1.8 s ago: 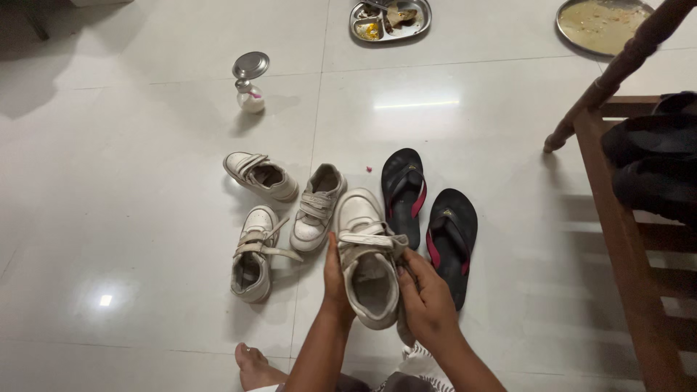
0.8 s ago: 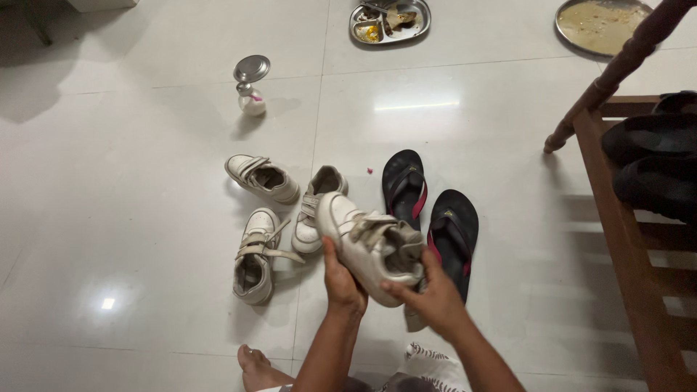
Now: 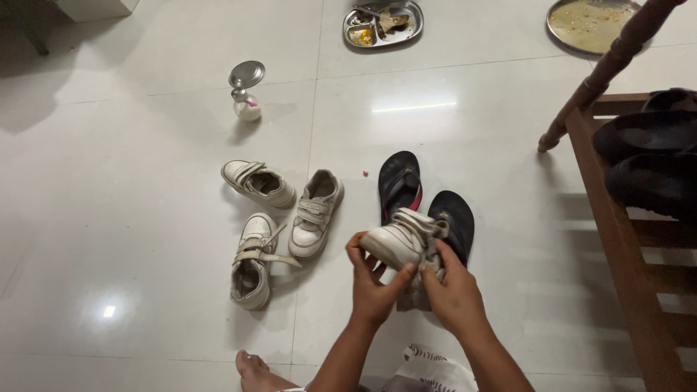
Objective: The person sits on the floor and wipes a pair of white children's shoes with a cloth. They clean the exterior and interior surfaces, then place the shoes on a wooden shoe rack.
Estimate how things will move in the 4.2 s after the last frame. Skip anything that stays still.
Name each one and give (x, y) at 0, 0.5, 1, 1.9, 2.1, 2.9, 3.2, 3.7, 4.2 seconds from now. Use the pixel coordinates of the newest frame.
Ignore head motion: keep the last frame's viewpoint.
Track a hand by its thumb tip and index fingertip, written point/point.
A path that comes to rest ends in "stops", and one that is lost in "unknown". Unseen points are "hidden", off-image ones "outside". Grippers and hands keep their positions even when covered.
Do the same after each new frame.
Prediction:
white velcro sneaker: (401, 242) (399, 258) (341, 234) (410, 264) (381, 325) (366, 316) (354, 284) (348, 281) (362, 249)
grey-beige wiping cloth: (425, 278) (516, 226) (377, 262) (365, 248) (392, 245) (397, 246) (390, 264) (389, 268) (441, 247)
left hand: (410, 269)/(370, 235) (357, 250)/(360, 238) (320, 258)/(341, 244) (353, 256)/(364, 232) (363, 254)/(383, 236) (333, 253)/(369, 244) (328, 245)/(362, 237) (303, 244)/(340, 229) (303, 251)/(326, 230)
right hand: (427, 271)/(440, 245) (547, 229)/(535, 208) (388, 289)/(382, 268) (362, 302)/(366, 250) (393, 280)/(398, 230) (409, 273)/(405, 233) (399, 293)/(393, 255) (402, 289)/(385, 263) (419, 273)/(421, 226)

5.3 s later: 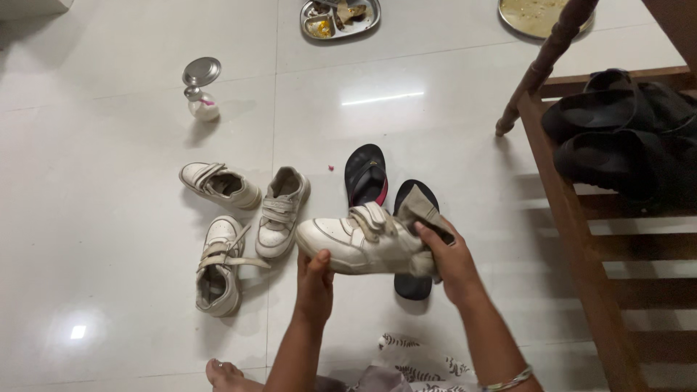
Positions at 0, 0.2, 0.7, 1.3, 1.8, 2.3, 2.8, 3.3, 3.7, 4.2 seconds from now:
white velcro sneaker: (362, 243) (352, 243) (388, 271) (401, 304) (397, 313) (334, 254) (375, 265) (343, 235) (348, 227) (342, 220)
grey-beige wiping cloth: (425, 223) (409, 223) (426, 235) (422, 236) (421, 243) (369, 255) (390, 220) (397, 298) (418, 228) (370, 238)
left hand: (323, 252)/(323, 229) (298, 245)/(321, 225) (350, 245)/(389, 245) (384, 261)/(402, 273) (383, 262)/(404, 270) (309, 238)/(350, 231) (333, 242)/(377, 239) (300, 241)/(326, 222) (353, 252)/(328, 225) (363, 253)/(333, 229)
right hand: (422, 230)/(416, 224) (402, 242)/(398, 230) (415, 230)/(398, 228) (421, 247)/(410, 212) (420, 241)/(407, 218) (369, 264)/(361, 235) (401, 235)/(394, 212) (368, 274)/(376, 232) (403, 235)/(408, 223) (374, 274)/(361, 231)

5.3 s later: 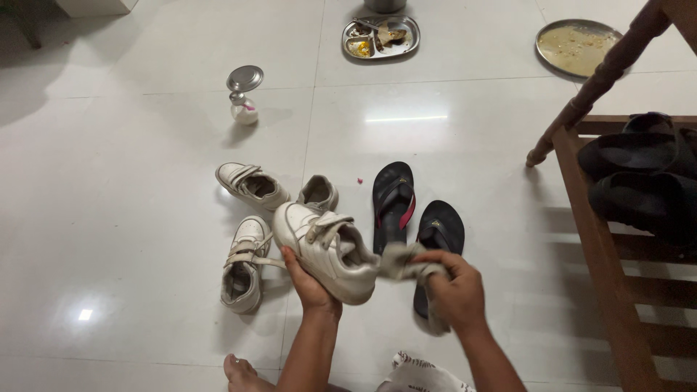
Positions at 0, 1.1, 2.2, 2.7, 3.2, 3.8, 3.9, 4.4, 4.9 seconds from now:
white velcro sneaker: (325, 250) (415, 289) (405, 277) (410, 289) (409, 282) (357, 261) (389, 272) (352, 260) (363, 233)
grey-beige wiping cloth: (414, 267) (440, 239) (442, 245) (452, 240) (445, 246) (403, 261) (428, 247) (399, 273) (377, 260)
left hand: (284, 248)/(307, 229) (410, 275)/(402, 253) (371, 252)/(408, 255) (375, 260)/(415, 264) (372, 254)/(410, 256) (322, 250)/(357, 239) (349, 251)/(389, 249) (317, 256)/(346, 240) (367, 257)/(368, 241)
right hand: (426, 271)/(417, 258) (440, 250)/(446, 226) (440, 256)/(440, 234) (447, 253)/(436, 243) (451, 245)/(433, 237) (409, 285)/(395, 253) (423, 268)/(416, 239) (403, 276)/(394, 252) (380, 298)/(366, 266)

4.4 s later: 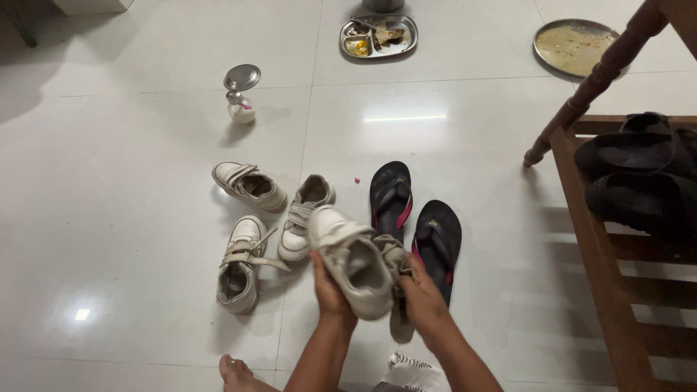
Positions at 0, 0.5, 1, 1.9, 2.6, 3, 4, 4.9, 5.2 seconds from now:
white velcro sneaker: (348, 259) (359, 232) (383, 245) (413, 281) (416, 305) (422, 303) (390, 267) (386, 249) (383, 247)
grey-beige wiping cloth: (395, 272) (373, 259) (392, 259) (455, 254) (435, 241) (453, 231) (419, 234) (448, 246) (424, 240)
left hand: (313, 255)/(343, 239) (364, 256)/(365, 240) (366, 262)/(383, 247) (378, 256)/(418, 262) (404, 271)/(418, 271) (393, 268)/(419, 270) (355, 250)/(390, 249) (340, 243)/(342, 235) (385, 261)/(359, 246)
right hand: (400, 275)/(391, 251) (377, 298)/(362, 266) (388, 288)/(380, 249) (463, 251)/(447, 238) (447, 263)/(441, 228) (451, 252)/(445, 228) (428, 249)/(412, 239) (437, 256)/(444, 223) (407, 266)/(423, 228)

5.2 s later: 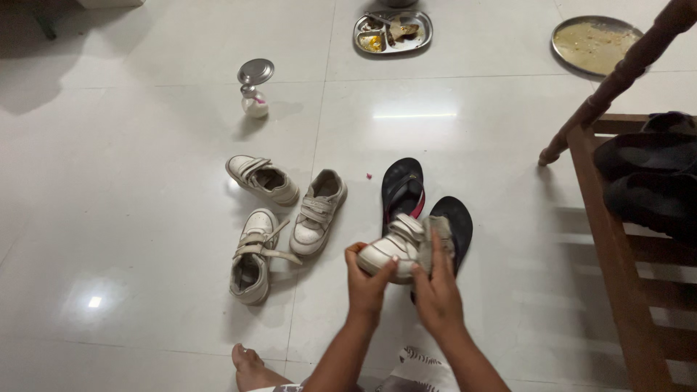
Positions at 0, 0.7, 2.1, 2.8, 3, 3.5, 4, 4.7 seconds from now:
white velcro sneaker: (394, 246) (392, 241) (387, 238) (390, 275) (400, 263) (418, 264) (426, 306) (429, 278)
grey-beige wiping cloth: (436, 240) (403, 257) (415, 258) (429, 246) (441, 244) (450, 220) (456, 245) (469, 220)
left hand: (396, 259)/(370, 245) (391, 259)/(363, 241) (349, 240)/(345, 226) (322, 241)/(359, 230) (357, 249)/(389, 239) (388, 251)/(408, 242) (422, 274)/(425, 256) (401, 259)/(418, 250)
right hand: (418, 266)/(435, 228) (398, 276)/(409, 250) (418, 272)/(417, 253) (425, 276)/(413, 254) (429, 268)/(424, 246) (460, 252)/(454, 220) (444, 263)/(425, 241) (468, 239)/(460, 219)

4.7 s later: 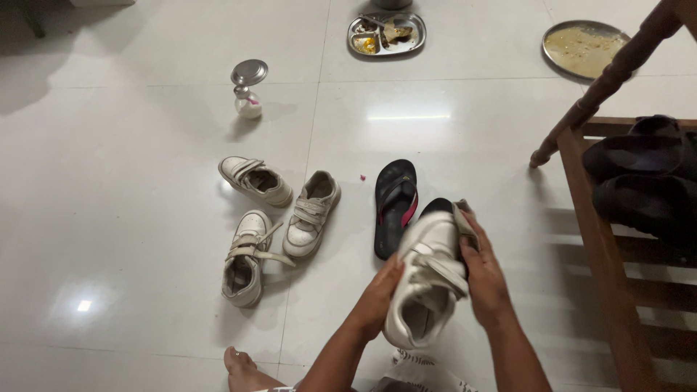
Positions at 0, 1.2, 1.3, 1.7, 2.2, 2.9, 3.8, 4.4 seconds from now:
white velcro sneaker: (426, 279) (431, 268) (431, 271) (433, 263) (426, 260) (419, 260) stops
grey-beige wiping cloth: (465, 221) (459, 249) (461, 251) (464, 245) (457, 246) (448, 250) stops
left hand: (398, 260)/(415, 251) (442, 377)/(417, 302) (444, 383)/(419, 312) (438, 379)/(417, 321) (417, 275)/(396, 237) (409, 265)/(403, 268) (410, 270)/(407, 269) (408, 263)/(405, 266)
right hand: (464, 240)/(456, 220) (452, 264)/(445, 248) (451, 267)/(444, 248) (456, 259)/(450, 241) (444, 262)/(446, 242) (435, 269)/(443, 237) (442, 269)/(443, 237) (440, 266)/(445, 237)

